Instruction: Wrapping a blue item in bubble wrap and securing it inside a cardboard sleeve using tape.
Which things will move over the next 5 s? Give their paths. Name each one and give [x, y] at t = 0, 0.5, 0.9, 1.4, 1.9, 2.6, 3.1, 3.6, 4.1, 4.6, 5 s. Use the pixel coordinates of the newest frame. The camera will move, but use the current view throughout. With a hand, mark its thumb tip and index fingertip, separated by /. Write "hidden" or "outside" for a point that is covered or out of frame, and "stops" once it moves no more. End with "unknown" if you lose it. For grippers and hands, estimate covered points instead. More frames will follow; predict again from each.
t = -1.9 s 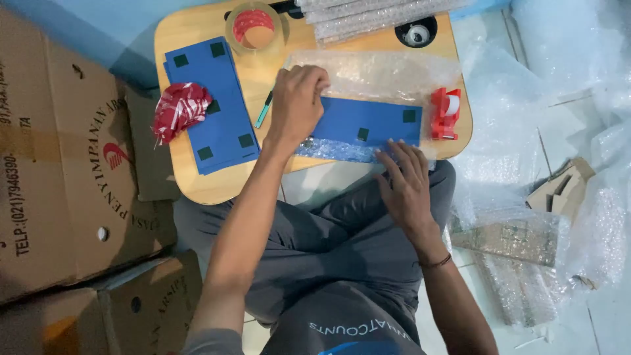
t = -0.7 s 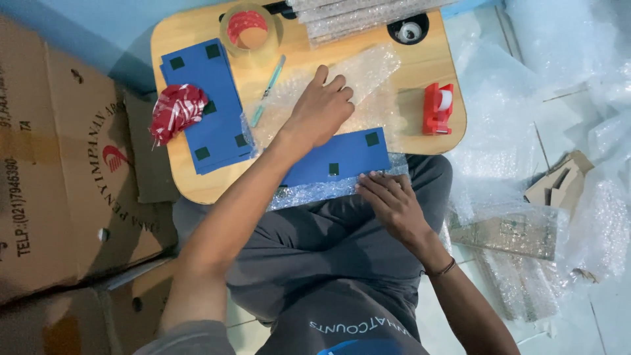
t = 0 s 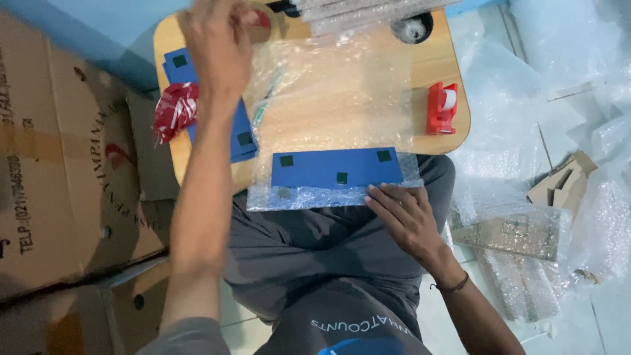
blue-backed rectangular mirror: [337, 177] [333, 170] [344, 150] [333, 145] [329, 140] [335, 145] stops
clear bubble wrap sheet: [337, 118] [347, 108] [345, 109] [341, 103] [342, 102] [347, 106] [346, 98] [353, 103] stops
left hand: [237, 10]/[246, 15] [310, 180]/[308, 166] [300, 128]/[306, 115] [306, 118]/[308, 108] [283, 120]/[275, 102] [282, 114]/[287, 97] [311, 172]/[332, 136] [334, 94]/[322, 56] [319, 79]/[314, 71] [318, 85]/[320, 81] [319, 83]/[318, 73]
right hand: [379, 206]/[368, 198] [391, 188]/[372, 178] [391, 137]/[384, 127] [378, 137]/[375, 122] [380, 138]/[381, 115] [383, 139]/[381, 120] [364, 177]/[358, 156] [368, 173]/[357, 153] stops

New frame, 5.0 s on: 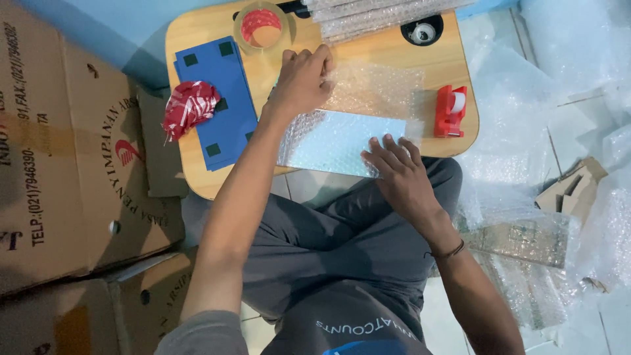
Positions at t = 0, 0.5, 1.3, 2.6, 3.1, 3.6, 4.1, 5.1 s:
blue-backed rectangular mirror: [342, 143] [342, 140] [337, 142] [361, 153] [354, 127] [353, 128] [334, 143] [337, 148]
clear bubble wrap sheet: [357, 106] [356, 100] [340, 102] [353, 100] [353, 80] [362, 84] [356, 90] [350, 75]
left hand: [326, 83]/[326, 73] [331, 90]/[330, 100] [323, 99]/[325, 93] [347, 145]/[335, 122] [330, 119]/[316, 117] [337, 120]/[323, 123] [315, 151]/[311, 168] [336, 184]/[318, 170]
right hand: [376, 174]/[364, 153] [362, 175]/[365, 144] [348, 170]/[366, 108] [381, 153]/[389, 167] [383, 138]/[393, 129] [479, 117]/[445, 135] [388, 140]/[430, 133] [364, 95]/[364, 85]

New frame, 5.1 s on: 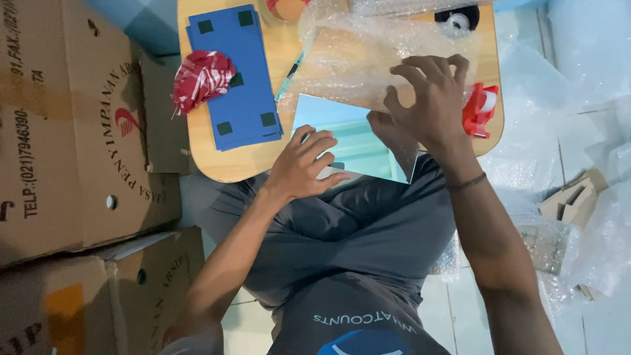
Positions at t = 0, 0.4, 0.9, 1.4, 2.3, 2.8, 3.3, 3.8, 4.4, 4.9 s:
blue-backed rectangular mirror: [355, 138] [357, 131] [357, 135] [360, 134] [358, 134] [355, 117] [352, 117] [355, 115] stops
clear bubble wrap sheet: [385, 61] [395, 48] stops
red and white striped cloth: [203, 78] [203, 78] [203, 78] [255, 73] [309, 113] [370, 111] [390, 110] [401, 107] [400, 100] [397, 130]
left hand: [350, 176]/[332, 159] [346, 162]/[341, 149] [255, 82]/[238, 61] [241, 82]/[247, 69] [320, 139]/[331, 124] [371, 137]/[389, 124] [390, 126]/[406, 118] [408, 121]/[421, 114] [402, 111]/[419, 104] [395, 149]/[408, 149]
right hand: [391, 85]/[393, 73] [355, 153]/[360, 135] [403, 130]/[408, 112] [392, 161]/[414, 128] [386, 177]/[416, 135] [380, 163]/[427, 117] [380, 162]/[432, 113] [383, 158]/[450, 110] [393, 160]/[464, 116] [401, 156]/[456, 125]

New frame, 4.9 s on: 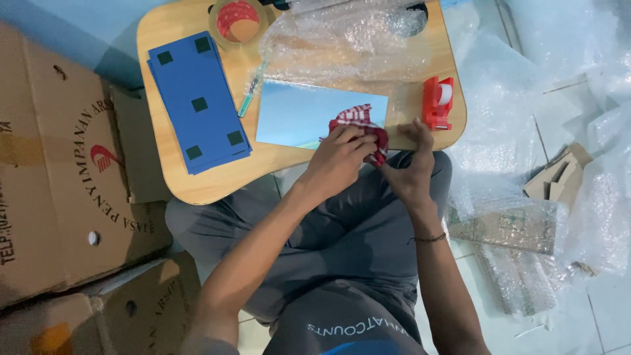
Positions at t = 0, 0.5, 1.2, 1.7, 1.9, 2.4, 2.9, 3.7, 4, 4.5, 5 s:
red and white striped cloth: [360, 132] [315, 135] [309, 143] [279, 127] [271, 119] [333, 114] [273, 97] [278, 98] [331, 110] [343, 112] [359, 113]
left hand: [364, 150]/[377, 148] [316, 150]/[329, 149] [318, 157]/[327, 151] [288, 140]/[297, 136] [290, 142]/[297, 124] [360, 143]/[353, 119] [304, 121]/[286, 96] [313, 122]/[290, 97] [374, 150]/[349, 111] [347, 130]/[354, 120] [375, 122]/[378, 118]
right hand: [373, 155]/[417, 119] [367, 159]/[402, 116] [364, 152]/[396, 117] [368, 153]/[395, 120] [363, 153]/[386, 127] [365, 155]/[383, 128] [362, 155]/[381, 129] [362, 155]/[381, 129] [363, 156]/[382, 128] [378, 158]/[397, 163] [379, 158]/[368, 161]

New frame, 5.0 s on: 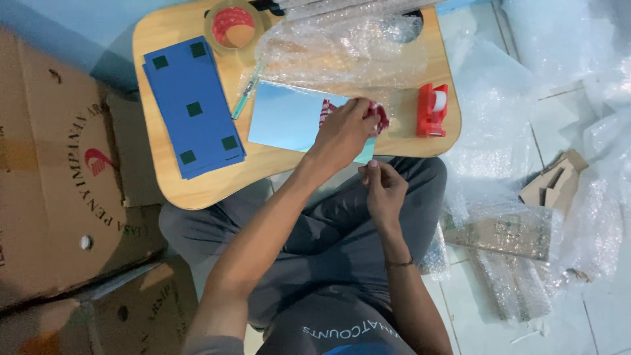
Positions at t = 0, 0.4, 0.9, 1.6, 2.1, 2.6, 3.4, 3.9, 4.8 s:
blue-backed rectangular mirror: [314, 121] [317, 121] [315, 122] [314, 120] [318, 119] [324, 124] [328, 117] [329, 113] [324, 114]
red and white striped cloth: [357, 116] [358, 128] [355, 131] [351, 119] [347, 142] [344, 145] [308, 138] [298, 124] [334, 121]
left hand: [373, 126]/[375, 121] [371, 133]/[372, 135] [364, 148]/[375, 143] [368, 126]/[362, 132] [367, 153]/[366, 155] [364, 151]/[364, 144] [329, 146]/[326, 144] [306, 135]/[307, 131] [344, 131]/[348, 128]

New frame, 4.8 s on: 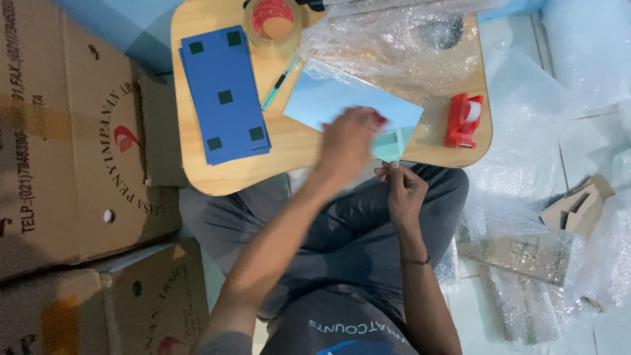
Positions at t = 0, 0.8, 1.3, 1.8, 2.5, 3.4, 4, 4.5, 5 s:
blue-backed rectangular mirror: [353, 111] [347, 113] [345, 114] [345, 113] [350, 117] [352, 131] [373, 127] stops
clear bubble wrap sheet: [388, 51] [388, 51] [388, 51] [388, 51] [388, 51] [381, 80] [391, 86] [389, 89] [391, 83]
red and white striped cloth: [363, 120] [367, 97] [317, 80] [333, 96] [251, 104] [223, 105] stops
left hand: [372, 131]/[377, 129] [376, 102]/[379, 106] [318, 80]/[316, 86] [337, 105]/[340, 102] [246, 91]/[247, 87] [325, 149]/[331, 134] [332, 111]/[332, 72] [314, 57]/[307, 55] [321, 45]/[318, 33]
right hand: [395, 161]/[382, 163] [398, 163]/[382, 160] [392, 163]/[381, 160] [392, 163]/[378, 161] [399, 163]/[383, 167] [394, 170]/[388, 161] [425, 127]/[423, 116] [428, 130]/[423, 128] [427, 134]/[421, 129]

